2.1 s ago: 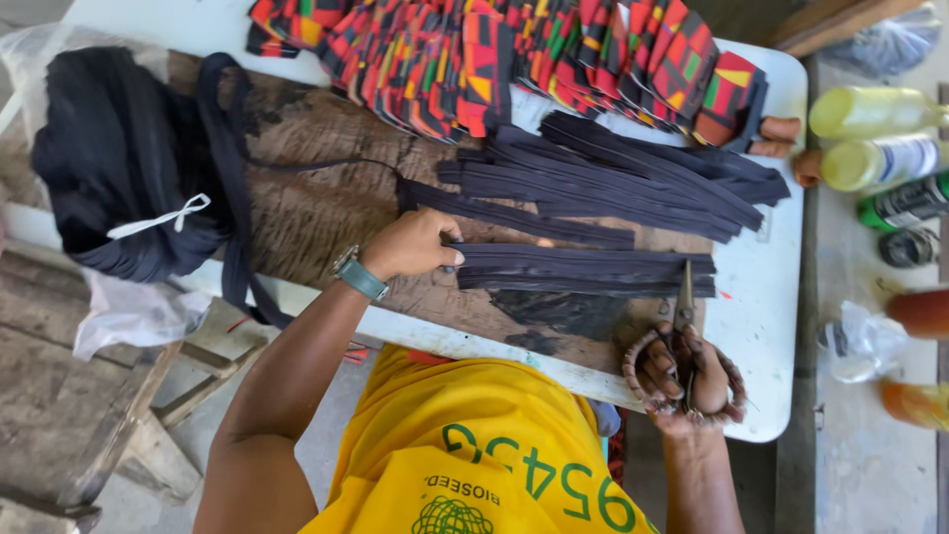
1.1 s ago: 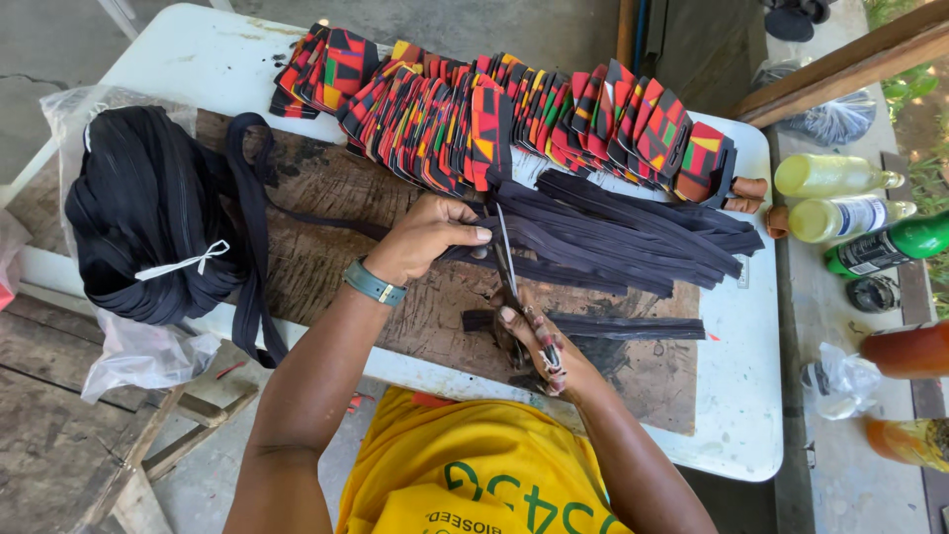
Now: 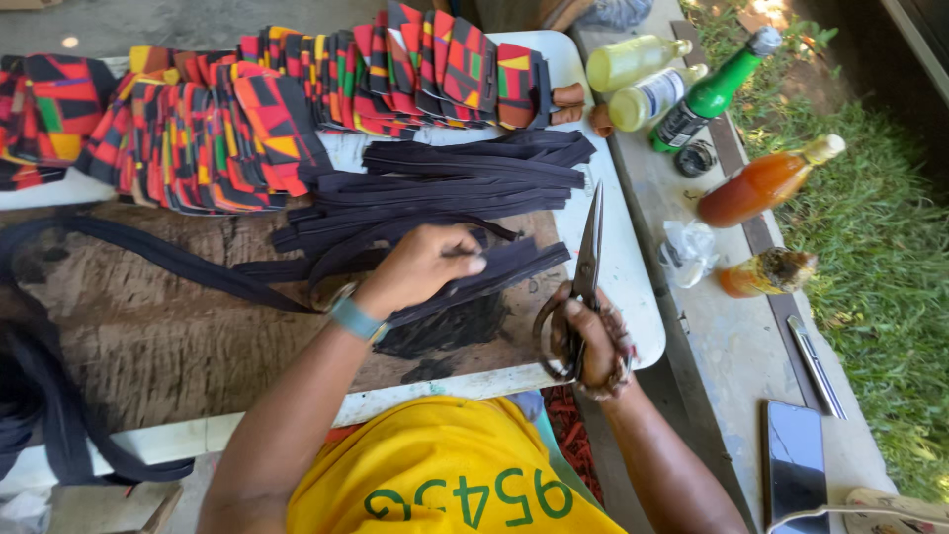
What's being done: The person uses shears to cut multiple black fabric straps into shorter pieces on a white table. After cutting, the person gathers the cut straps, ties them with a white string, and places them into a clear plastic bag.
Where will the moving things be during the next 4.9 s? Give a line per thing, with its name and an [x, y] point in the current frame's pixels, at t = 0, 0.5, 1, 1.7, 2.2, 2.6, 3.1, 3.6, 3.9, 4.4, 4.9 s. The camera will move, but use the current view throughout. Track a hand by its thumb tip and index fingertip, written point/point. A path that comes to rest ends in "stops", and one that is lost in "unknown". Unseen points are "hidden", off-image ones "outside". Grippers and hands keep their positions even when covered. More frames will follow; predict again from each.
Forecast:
large shears with wrapped handles: [583, 294] [544, 309] [554, 301] [546, 312] [546, 318] [547, 322] [424, 346] [343, 317] [355, 309] [534, 270] [548, 324]
long loose black strap: [467, 264] [504, 245] [503, 253] [404, 292] [325, 325] [323, 329] [292, 277] [278, 282] [264, 296] [419, 323] [508, 253]
left hand: [478, 267]/[476, 258] [513, 245]/[501, 241] [508, 251]/[500, 242] [396, 298]/[389, 282] [317, 333]/[308, 323] [313, 338]/[304, 321] [285, 273]/[289, 275] [288, 271]/[286, 268] [282, 289]/[279, 269] [415, 332]/[409, 317] [510, 249]/[502, 246]
right hand: [570, 302]/[558, 296] [543, 316]/[523, 315] [558, 298]/[538, 303] [551, 310]/[530, 316] [552, 317]/[530, 324] [551, 318]/[531, 328] [440, 376]/[414, 369] [325, 342]/[330, 327] [344, 337]/[351, 333] [493, 302]/[508, 277] [546, 336]/[525, 336]

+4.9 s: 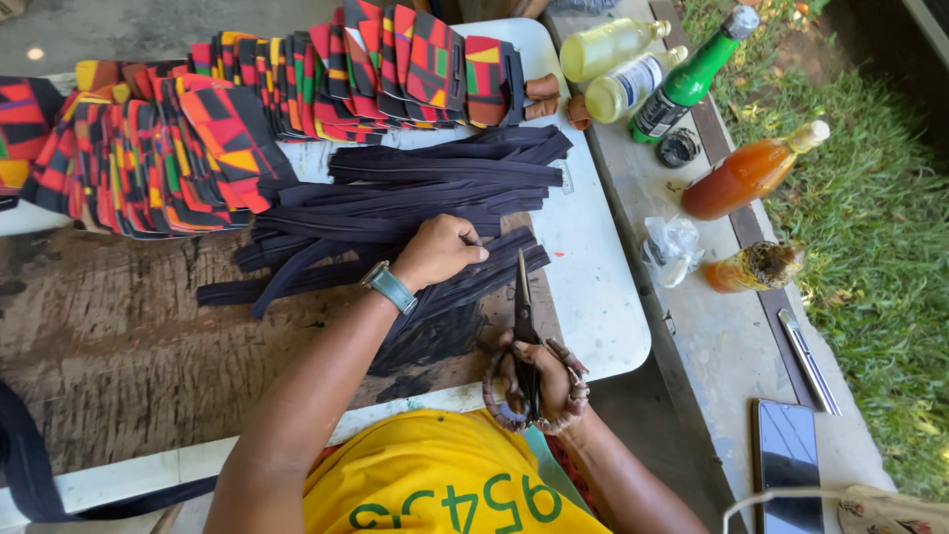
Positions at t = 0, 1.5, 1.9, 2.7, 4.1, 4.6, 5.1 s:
large shears with wrapped handles: [525, 329] [524, 319] [521, 327] [389, 370] [602, 251] [519, 323] [520, 314]
long loose black strap: [482, 257] [335, 326] [304, 343] [264, 297] [419, 287] [457, 268] [448, 276]
left hand: [484, 252]/[476, 249] [321, 336]/[321, 320] [291, 352]/[286, 350] [259, 303]/[266, 299] [421, 284]/[417, 284] [458, 261]/[448, 262] [448, 278]/[447, 269]
right hand: [523, 342]/[502, 342] [536, 322]/[510, 328] [535, 328]/[509, 332] [397, 386]/[379, 378] [558, 272]/[572, 249] [521, 332]/[495, 333] [527, 318]/[505, 322]

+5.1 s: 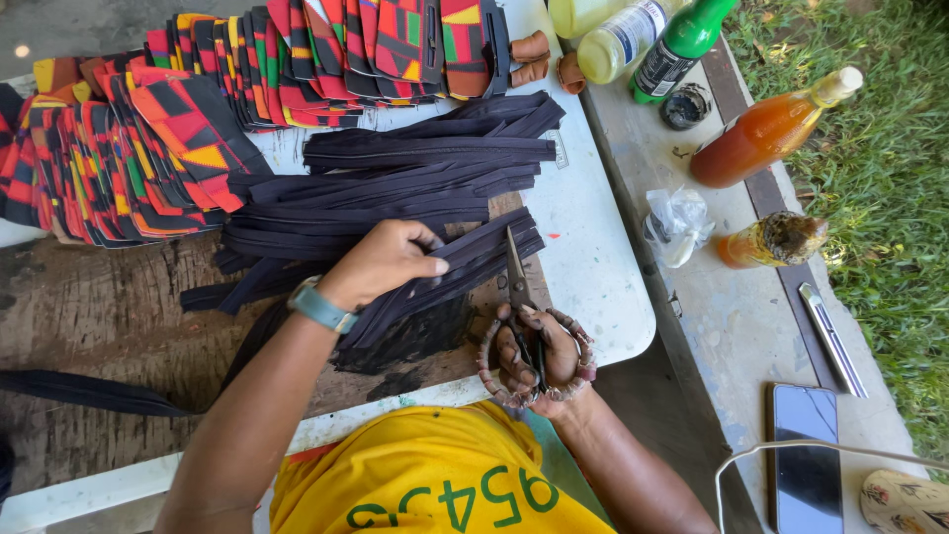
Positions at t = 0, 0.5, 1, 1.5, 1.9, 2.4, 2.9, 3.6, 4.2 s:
large shears with wrapped handles: [520, 304] [520, 311] [518, 327] [519, 327] [417, 368] [289, 368] [351, 325] [441, 290] [614, 268]
long loose black strap: [445, 263] [367, 301] [312, 335] [297, 346] [240, 306] [200, 332] [273, 370] [251, 390] [408, 308]
left hand: [444, 266]/[444, 255] [355, 314]/[356, 303] [299, 348]/[293, 333] [282, 361]/[270, 339] [235, 318]/[237, 315] [225, 317]/[228, 306] [297, 407]/[280, 339] outside outside
right hand: [529, 307]/[505, 313] [530, 315]/[504, 322] [530, 328]/[503, 333] [531, 326]/[504, 335] [435, 393]/[405, 389] [258, 398]/[277, 365] [324, 369]/[338, 339] [398, 333]/[417, 293] [575, 252]/[594, 233]

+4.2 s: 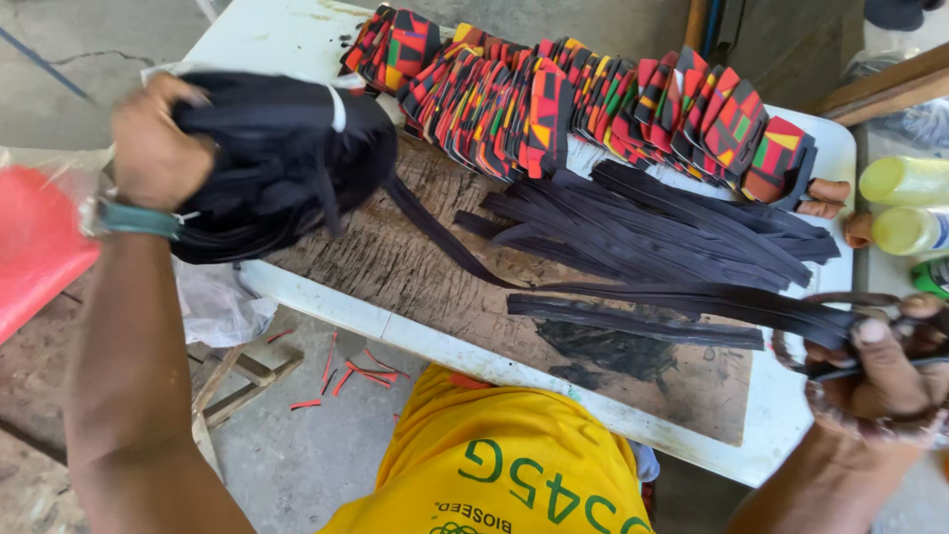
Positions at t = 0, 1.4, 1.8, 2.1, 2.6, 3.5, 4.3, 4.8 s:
large shears with wrapped handles: [897, 356] [732, 366] [733, 359] [738, 361] [722, 366] [692, 358] [545, 265] [632, 285]
black strap bundle tied with white string: [267, 163] [295, 198] stops
long loose black strap: [652, 297] [711, 296] [699, 290] [627, 285] [541, 280] [524, 244] [505, 220] [475, 217]
left hand: [212, 142]/[199, 110] [716, 292]/[703, 284] [690, 290]/[687, 273] [609, 287]/[612, 273] [525, 285]/[526, 266] [514, 253]/[513, 247] [525, 217]/[522, 215] [497, 203]/[500, 193]
right hand: [861, 324]/[890, 319] [723, 373]/[696, 367] [729, 365]/[706, 362] [733, 365]/[710, 363] [724, 374]/[700, 368] [694, 369]/[659, 366] [532, 270]/[546, 259] [619, 292]/[613, 295]

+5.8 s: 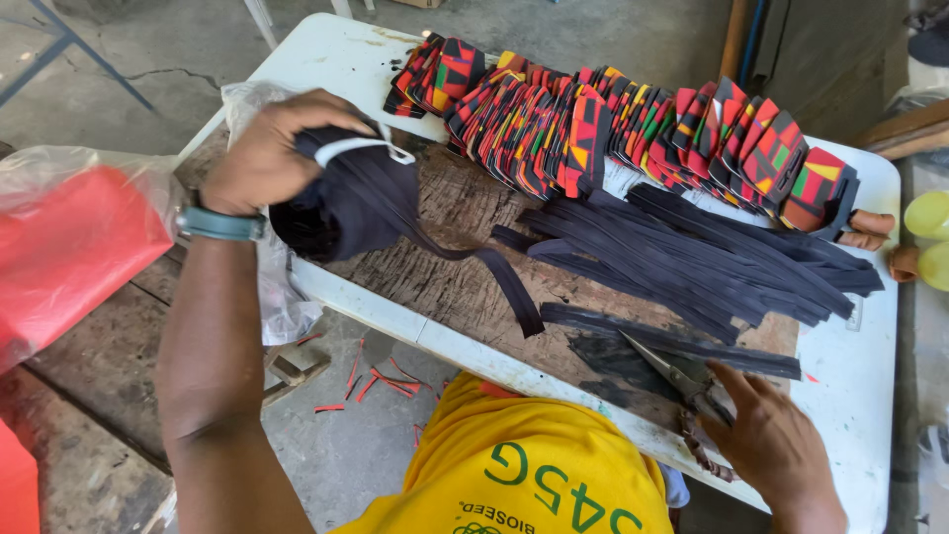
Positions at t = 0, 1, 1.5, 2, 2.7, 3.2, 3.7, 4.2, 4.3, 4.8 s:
black strap bundle tied with white string: [344, 196] [382, 224] [374, 228] [375, 227] [372, 228] [370, 247] [373, 261] [408, 225] [372, 196] [392, 248]
long loose black strap: [497, 270] hidden hidden hidden hidden [435, 264] [494, 321] [661, 386] [688, 367] [657, 292]
left hand: [325, 165]/[364, 132] [453, 251]/[454, 238] [433, 261]/[429, 247] [411, 269]/[411, 245] [442, 299]/[439, 265] [412, 246]/[411, 237] [435, 210]/[435, 189] [421, 231]/[413, 185] [395, 161]/[363, 109] [641, 272]/[658, 214]
right hand: [695, 407]/[713, 352] [473, 269]/[483, 235] [465, 277]/[471, 236] [451, 286]/[462, 252] [463, 297]/[475, 265] [447, 279]/[449, 267] [588, 390]/[567, 402] outside/[850, 517] [914, 504]/[865, 476] [684, 331]/[699, 318]

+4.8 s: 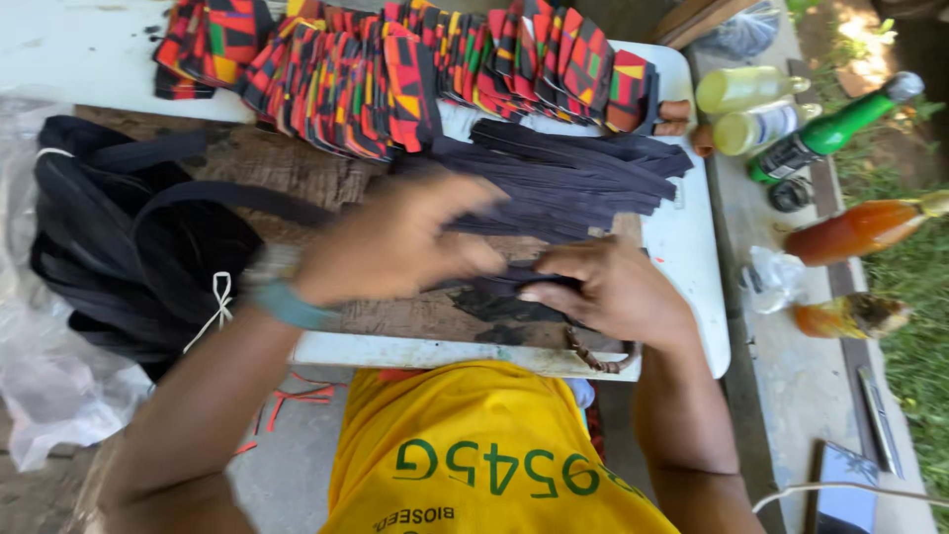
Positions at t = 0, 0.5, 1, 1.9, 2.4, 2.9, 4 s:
large shears with wrapped handles: [586, 338] [570, 321] [600, 387] [595, 324] [604, 323] [614, 327] [453, 276]
long loose black strap: [497, 277] [500, 263] [567, 238] [531, 257] [489, 261] [424, 270] [404, 235]
left hand: [475, 264]/[476, 201] [493, 257]/[489, 252] [580, 225]/[578, 216] [525, 253]/[516, 243] [481, 265]/[476, 243] [414, 271]/[405, 254] [416, 219]/[415, 216]
right hand: [533, 302]/[543, 285] [611, 343]/[599, 294] [633, 422]/[597, 355] [625, 308]/[603, 305] [633, 309]/[609, 305] [628, 322]/[604, 316] [437, 286]/[438, 266]

